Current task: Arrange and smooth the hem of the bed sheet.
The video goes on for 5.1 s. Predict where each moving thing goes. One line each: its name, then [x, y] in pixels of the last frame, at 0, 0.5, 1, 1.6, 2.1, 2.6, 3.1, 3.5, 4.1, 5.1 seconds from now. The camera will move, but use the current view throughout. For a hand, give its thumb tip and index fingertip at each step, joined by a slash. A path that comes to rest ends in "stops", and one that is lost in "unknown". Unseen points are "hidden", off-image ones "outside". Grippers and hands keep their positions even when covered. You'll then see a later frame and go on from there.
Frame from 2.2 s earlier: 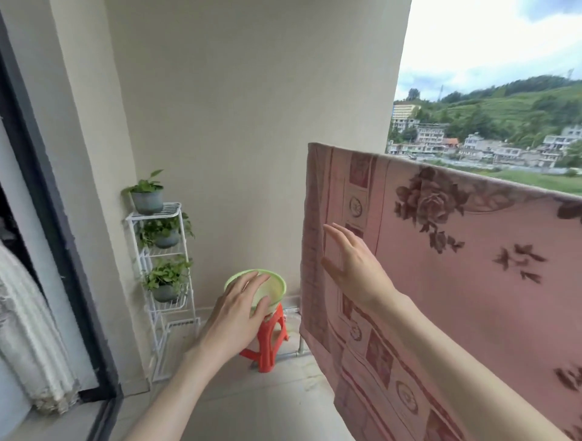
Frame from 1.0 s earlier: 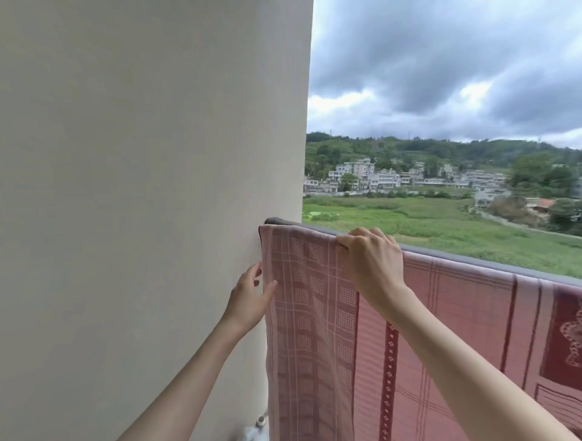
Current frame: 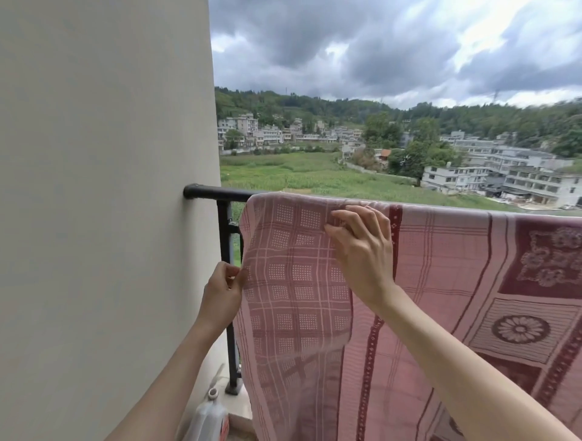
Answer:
pink patterned bed sheet: [418, 305] [402, 302] [350, 366] [333, 440] outside outside outside outside outside outside
left hand: [246, 265]/[243, 273] [282, 361]/[283, 352] outside outside outside outside outside outside outside outside
right hand: [333, 230]/[328, 225] [326, 355]/[323, 327] outside outside outside outside outside outside outside outside

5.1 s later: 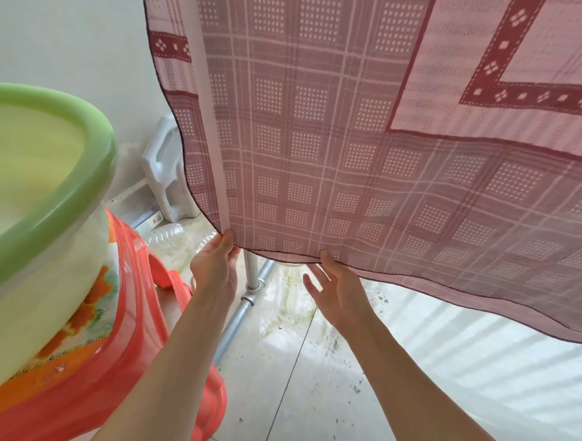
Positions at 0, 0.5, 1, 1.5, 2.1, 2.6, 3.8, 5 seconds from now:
pink patterned bed sheet: [382, 141] [426, 142] [432, 150] [428, 156] [435, 160] [496, 182] outside outside
left hand: [234, 233]/[233, 225] [264, 228]/[258, 220] [310, 222]/[302, 213] [283, 236]/[281, 227] [293, 228]/[285, 223] [403, 271]/[404, 267] [404, 266]/[406, 259] outside
right hand: [317, 253]/[316, 247] [452, 268]/[453, 263] [459, 280]/[462, 275] [480, 276]/[485, 266] [460, 280]/[463, 274] [559, 297]/[536, 288] outside outside

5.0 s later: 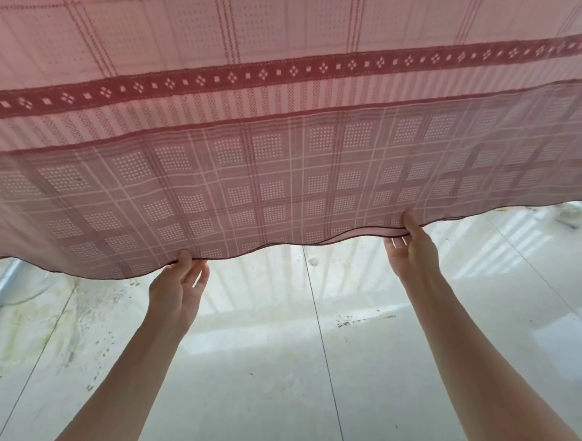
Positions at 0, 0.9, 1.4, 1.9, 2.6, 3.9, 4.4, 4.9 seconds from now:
pink patterned bed sheet: [282, 123] [297, 130] [356, 129] [401, 126] [412, 126] [529, 86] outside outside
left hand: [190, 251]/[188, 255] [210, 236]/[218, 229] [359, 235]/[359, 230] [340, 225]/[339, 222] [337, 219]/[338, 214] [533, 245]/[521, 239] [523, 228]/[537, 228] [502, 224]/[514, 227]
right hand: [399, 210]/[398, 207] [409, 228]/[409, 221] [410, 229]/[406, 221] [515, 208]/[512, 203] [505, 217]/[505, 211] [577, 223]/[567, 219] outside outside

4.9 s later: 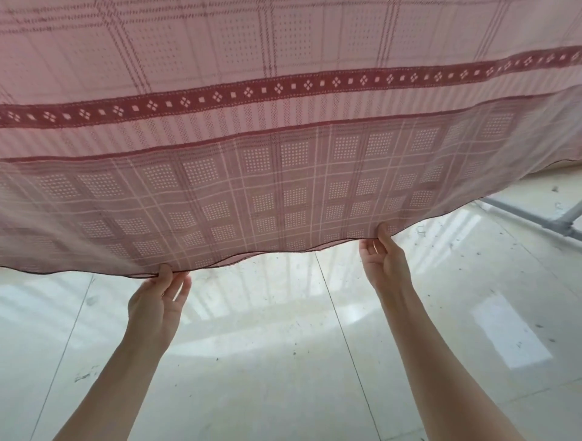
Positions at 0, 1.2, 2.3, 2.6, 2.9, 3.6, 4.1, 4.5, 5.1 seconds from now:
pink patterned bed sheet: [268, 123] [340, 112] [340, 111] [343, 104] [370, 99] [426, 111] [466, 103] [481, 106] [481, 104]
left hand: [170, 266]/[168, 271] [321, 252]/[324, 249] [307, 220]/[308, 220] [304, 210]/[303, 204] [381, 217]/[384, 211] [428, 215]/[431, 209] [479, 196]/[483, 196] [497, 210]/[506, 210] [479, 207]/[484, 205]
right hand: [375, 226]/[374, 222] [453, 202]/[444, 194] [452, 219]/[457, 218] [451, 225]/[455, 217] [452, 229]/[455, 224] [574, 172]/[567, 166] outside outside outside

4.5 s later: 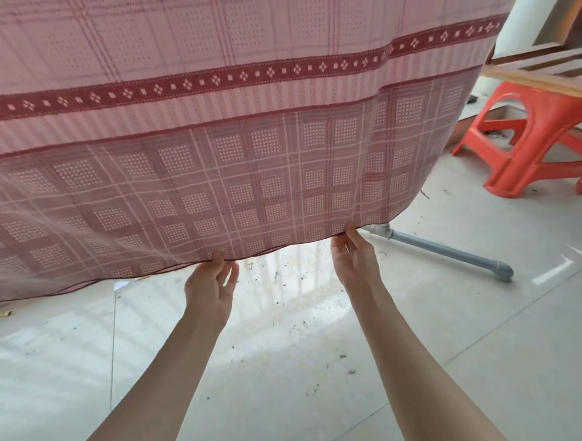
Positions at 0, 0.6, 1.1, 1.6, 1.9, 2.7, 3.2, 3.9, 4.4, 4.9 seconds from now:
pink patterned bed sheet: [223, 132] [216, 130] [250, 119] [275, 116] [287, 122] [282, 113] outside outside outside hidden
left hand: [226, 255]/[221, 258] [198, 259]/[192, 258] [325, 220]/[327, 220] [351, 225]/[349, 224] [360, 227]/[355, 222] [337, 214]/[340, 220] outside unknown
right hand: [341, 224]/[344, 218] [389, 208]/[388, 206] [389, 227]/[389, 221] [453, 195]/[454, 192] [458, 192]/[471, 190] [443, 197]/[441, 199] outside unknown

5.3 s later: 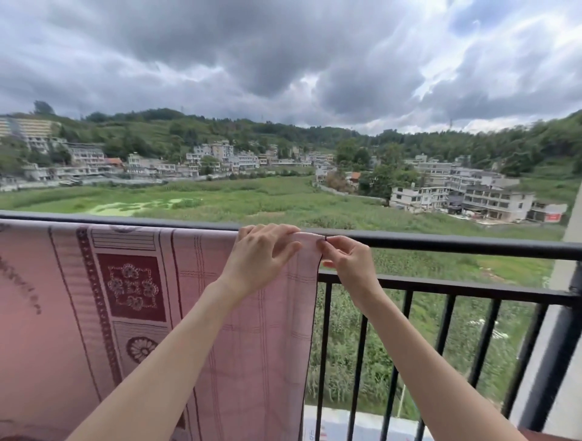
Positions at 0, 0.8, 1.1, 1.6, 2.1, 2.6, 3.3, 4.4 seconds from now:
pink patterned bed sheet: [150, 323] [116, 276] [116, 276] [116, 276] [116, 276] [116, 276] outside outside
left hand: [300, 240]/[299, 225] outside outside outside outside outside outside outside
right hand: [317, 240]/[314, 241] outside outside outside outside outside outside outside

